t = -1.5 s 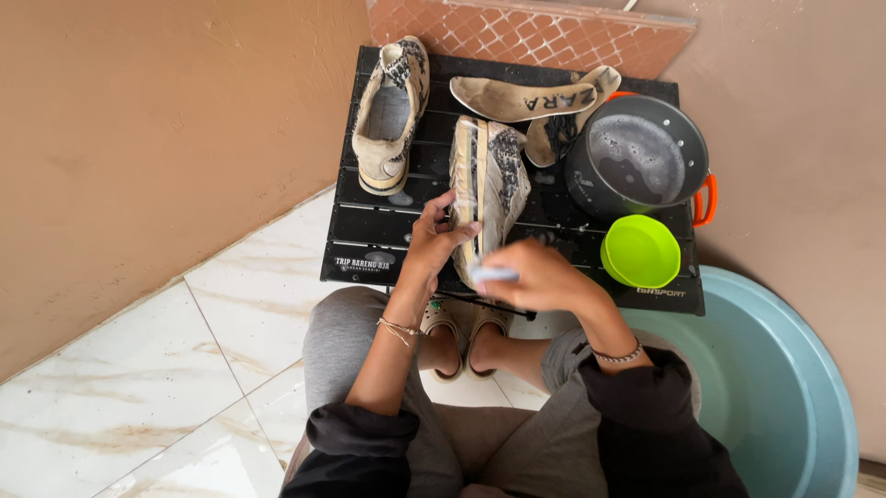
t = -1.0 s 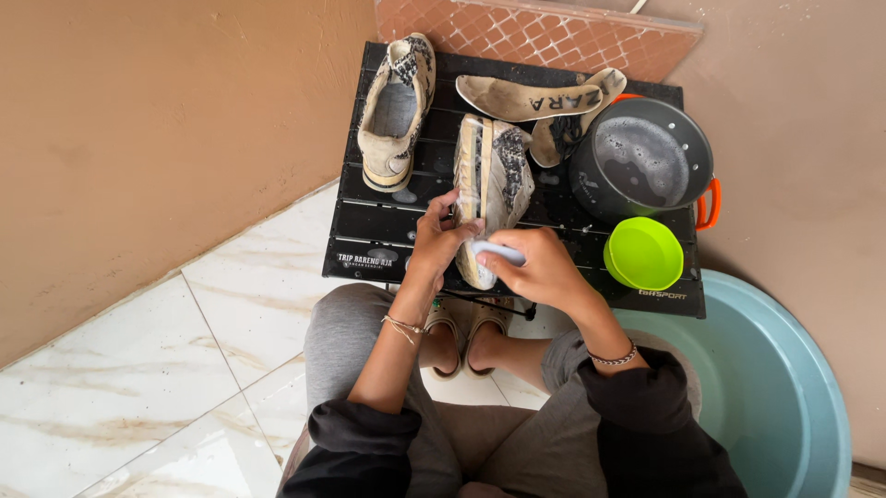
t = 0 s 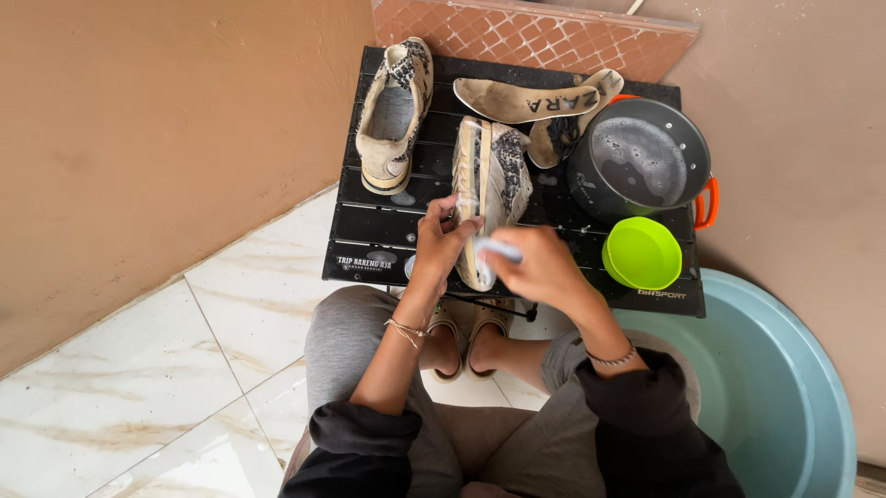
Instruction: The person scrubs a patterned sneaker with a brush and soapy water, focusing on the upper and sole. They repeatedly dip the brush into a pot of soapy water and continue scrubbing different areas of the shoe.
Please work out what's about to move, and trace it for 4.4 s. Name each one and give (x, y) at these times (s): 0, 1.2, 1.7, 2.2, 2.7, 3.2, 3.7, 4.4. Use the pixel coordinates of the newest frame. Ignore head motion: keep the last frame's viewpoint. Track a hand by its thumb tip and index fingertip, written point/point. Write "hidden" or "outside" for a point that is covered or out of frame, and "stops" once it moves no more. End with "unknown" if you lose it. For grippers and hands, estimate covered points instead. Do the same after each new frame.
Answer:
patterned beige sneaker: (489, 188) (492, 187) (482, 177) (466, 162) (477, 164) stops
pale blue scrub brush: (496, 249) (515, 276) (537, 230) (509, 253) (539, 237) (511, 254) (531, 238) (510, 252)
left hand: (478, 220)/(458, 200) (491, 231)/(468, 182) (493, 235)/(458, 176) (478, 190)/(432, 184) (480, 193)/(447, 184) (474, 190)/(447, 184) stops
right hand: (488, 256)/(489, 268) (511, 283)/(516, 295) (528, 232)/(542, 244) (486, 255)/(505, 269) (518, 232)/(536, 250) (487, 257)/(503, 266) (510, 238)/(524, 257) (487, 256)/(501, 273)

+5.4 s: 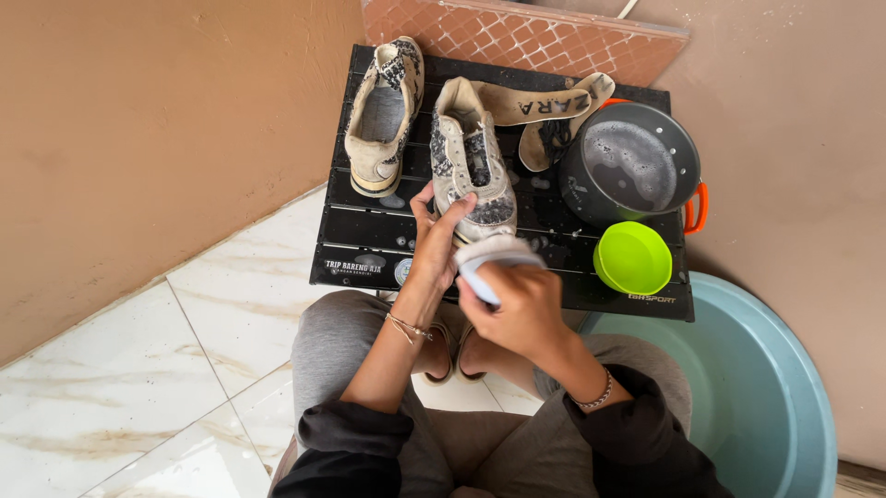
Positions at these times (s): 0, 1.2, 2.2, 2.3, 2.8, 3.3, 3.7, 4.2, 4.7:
patterned beige sneaker: (471, 163) (482, 197) (479, 216) (478, 213) (493, 183) (498, 184) (502, 191) (504, 189) (508, 194)
pale blue scrub brush: (489, 266) (510, 236) (605, 171) (612, 164) (479, 259) (480, 248) (474, 267) (486, 257) (490, 278)
left hand: (468, 197)/(439, 186) (433, 234)/(453, 241) (449, 226)/(437, 232) (449, 223)/(438, 231) (458, 205)/(450, 207) (477, 214)/(469, 212) (482, 221)/(473, 222) (484, 220)/(471, 219) (488, 227)/(472, 222)
right hand: (465, 276)/(482, 289) (498, 236)/(518, 262) (590, 179)/(603, 175) (597, 170)/(612, 165) (462, 268)/(470, 259) (472, 264)/(476, 261) (469, 301)/(474, 298) (482, 283)/(485, 281) (489, 313)/(493, 308)

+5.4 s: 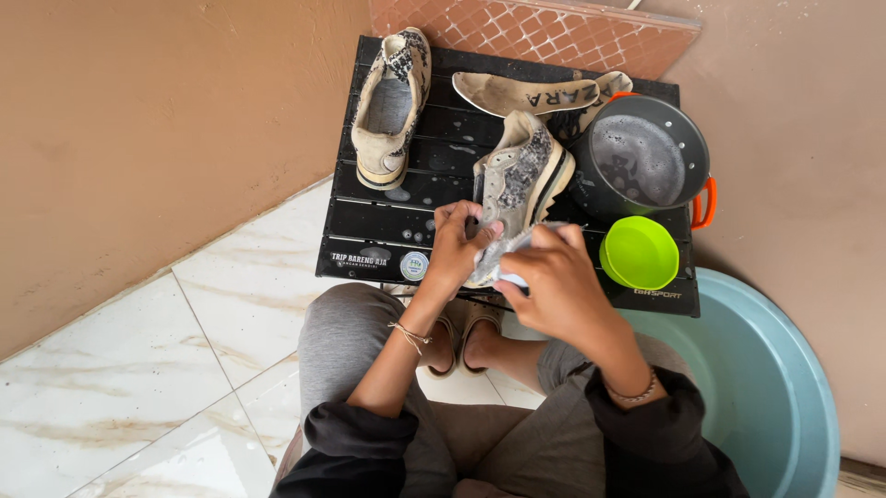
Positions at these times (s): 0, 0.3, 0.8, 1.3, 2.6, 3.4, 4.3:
pale blue scrub brush: (511, 259) (517, 258) (496, 270) (513, 256) (514, 264) (506, 264) (518, 255)
right hand: (503, 286)/(507, 283) (506, 285)/(510, 285) (493, 312)/(498, 305) (504, 286)/(508, 282) (504, 293)/(508, 284) (493, 301)/(494, 292) (505, 279)/(511, 274)

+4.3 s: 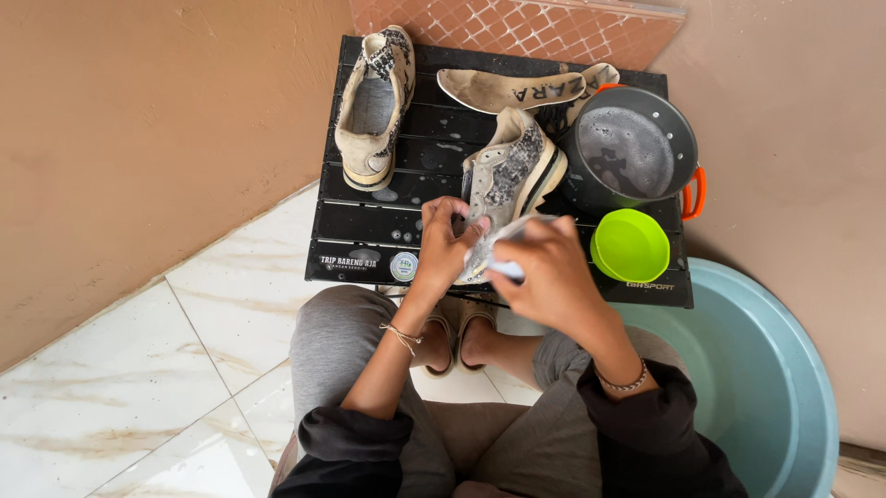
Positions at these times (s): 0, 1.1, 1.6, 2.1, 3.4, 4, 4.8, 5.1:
patterned beige sneaker: (509, 184) (498, 186) (483, 183) (487, 182) (498, 201) (498, 213) stops
pale blue scrub brush: (504, 252) (534, 212) (491, 232) (482, 244) (488, 245) (526, 230) (518, 255) (515, 262)
left hand: (485, 219)/(469, 216) (485, 216)/(460, 211) (469, 208)/(452, 213) (471, 217)/(456, 218) (475, 227)/(462, 229) stops
right hand: (492, 276)/(497, 271) (527, 225)/(532, 215) (471, 263)/(481, 262) (468, 276)/(486, 274) (477, 277)/(493, 279) (508, 250)/(522, 249) (509, 276)/(522, 276) (504, 283)/(526, 281)

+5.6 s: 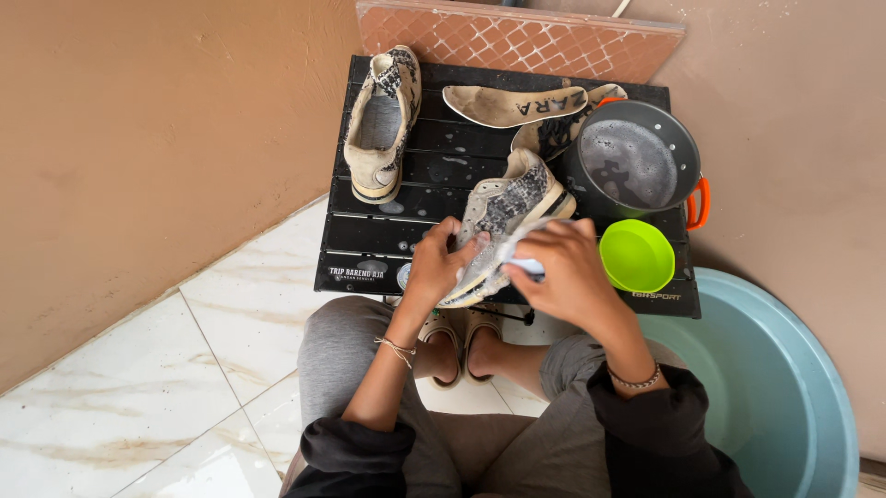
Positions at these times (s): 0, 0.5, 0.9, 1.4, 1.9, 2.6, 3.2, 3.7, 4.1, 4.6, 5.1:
pale blue scrub brush: (523, 253) (511, 273) (521, 262) (506, 274) (515, 264) (528, 251) (530, 263) (530, 246) (528, 259) (542, 236) (509, 276)
right hand: (507, 270)/(519, 272) (502, 295)/(520, 298) (509, 271)/(529, 278) (492, 292)/(512, 301) (505, 276)/(529, 285) (516, 261)/(542, 269) (520, 280)/(550, 283) (508, 255)/(539, 264) (513, 273)/(545, 276) (530, 236)/(561, 251) (493, 289)/(525, 295)

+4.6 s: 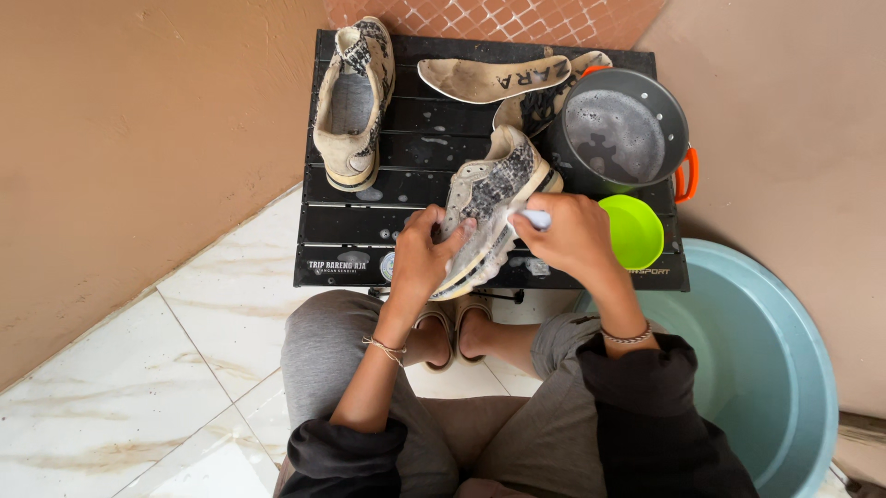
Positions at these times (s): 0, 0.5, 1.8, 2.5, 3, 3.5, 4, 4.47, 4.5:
pale blue scrub brush: (527, 219) (495, 264) (535, 226) (509, 250) (532, 217) (519, 242) (532, 209) (515, 230) (516, 234)
right hand: (515, 220)/(548, 234) (478, 278)/(512, 283) (538, 219)/(533, 197) (491, 265)/(493, 256) (517, 228)/(527, 224) (506, 257)/(521, 256) (516, 217)/(533, 217) (507, 227)/(518, 234) (504, 234)/(516, 240)

